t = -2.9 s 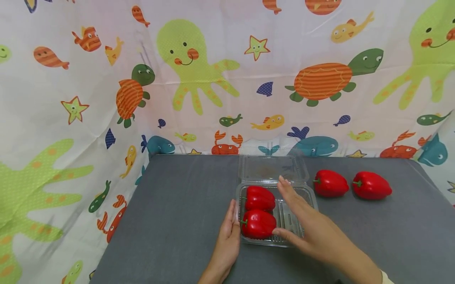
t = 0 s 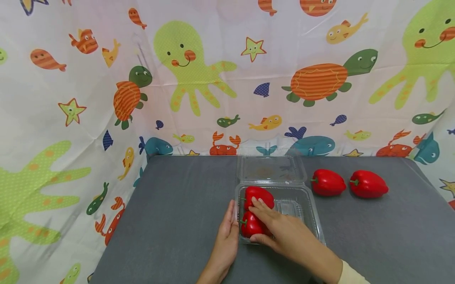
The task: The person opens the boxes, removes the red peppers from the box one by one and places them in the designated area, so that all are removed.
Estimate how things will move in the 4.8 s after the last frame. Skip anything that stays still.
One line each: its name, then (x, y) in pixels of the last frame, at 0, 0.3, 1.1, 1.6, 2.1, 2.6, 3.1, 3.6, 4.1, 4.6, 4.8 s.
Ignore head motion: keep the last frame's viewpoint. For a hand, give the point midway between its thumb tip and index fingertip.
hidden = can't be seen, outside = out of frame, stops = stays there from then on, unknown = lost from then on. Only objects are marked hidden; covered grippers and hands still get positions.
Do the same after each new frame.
red bell pepper: (255, 224) (255, 224) (256, 224) (258, 224) (259, 222) (263, 221) (272, 216) (280, 211) (290, 206) (303, 203) (310, 202)
right hand: (251, 222) (251, 222) (253, 220) (256, 218) (258, 218) (261, 217) (269, 214) (277, 210) (289, 206) (301, 204) (308, 203)

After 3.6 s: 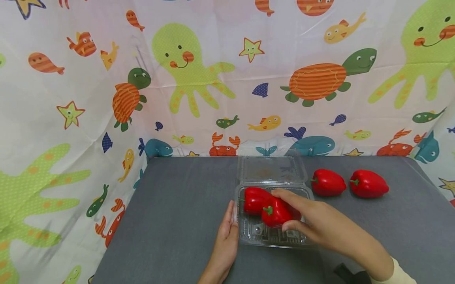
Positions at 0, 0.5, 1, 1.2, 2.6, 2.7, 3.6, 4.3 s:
red bell pepper: (279, 211) (289, 206) (302, 204) (309, 202) (329, 197) (330, 197) (333, 204) (334, 209)
right hand: (276, 211) (289, 207) (300, 205) (307, 204) (329, 199) (329, 199) (330, 206) (330, 210)

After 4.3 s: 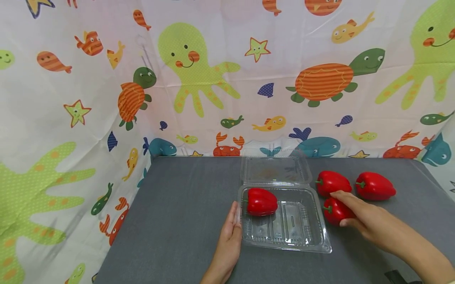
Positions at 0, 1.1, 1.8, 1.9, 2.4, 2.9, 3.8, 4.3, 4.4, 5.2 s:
right hand: (335, 212) (335, 214) (336, 213) (336, 213) (335, 212) (306, 204) (261, 202) (255, 202) stops

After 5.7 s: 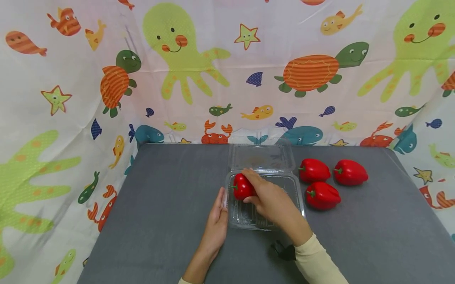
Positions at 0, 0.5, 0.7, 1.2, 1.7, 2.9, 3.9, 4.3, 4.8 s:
red bell pepper: (247, 186) (255, 180) (259, 178) (278, 171) (309, 167) (338, 172) (342, 172) (350, 178) (358, 187)
right hand: (245, 186) (256, 180) (259, 178) (279, 172) (310, 168) (335, 172) (341, 171) (351, 176) (360, 185)

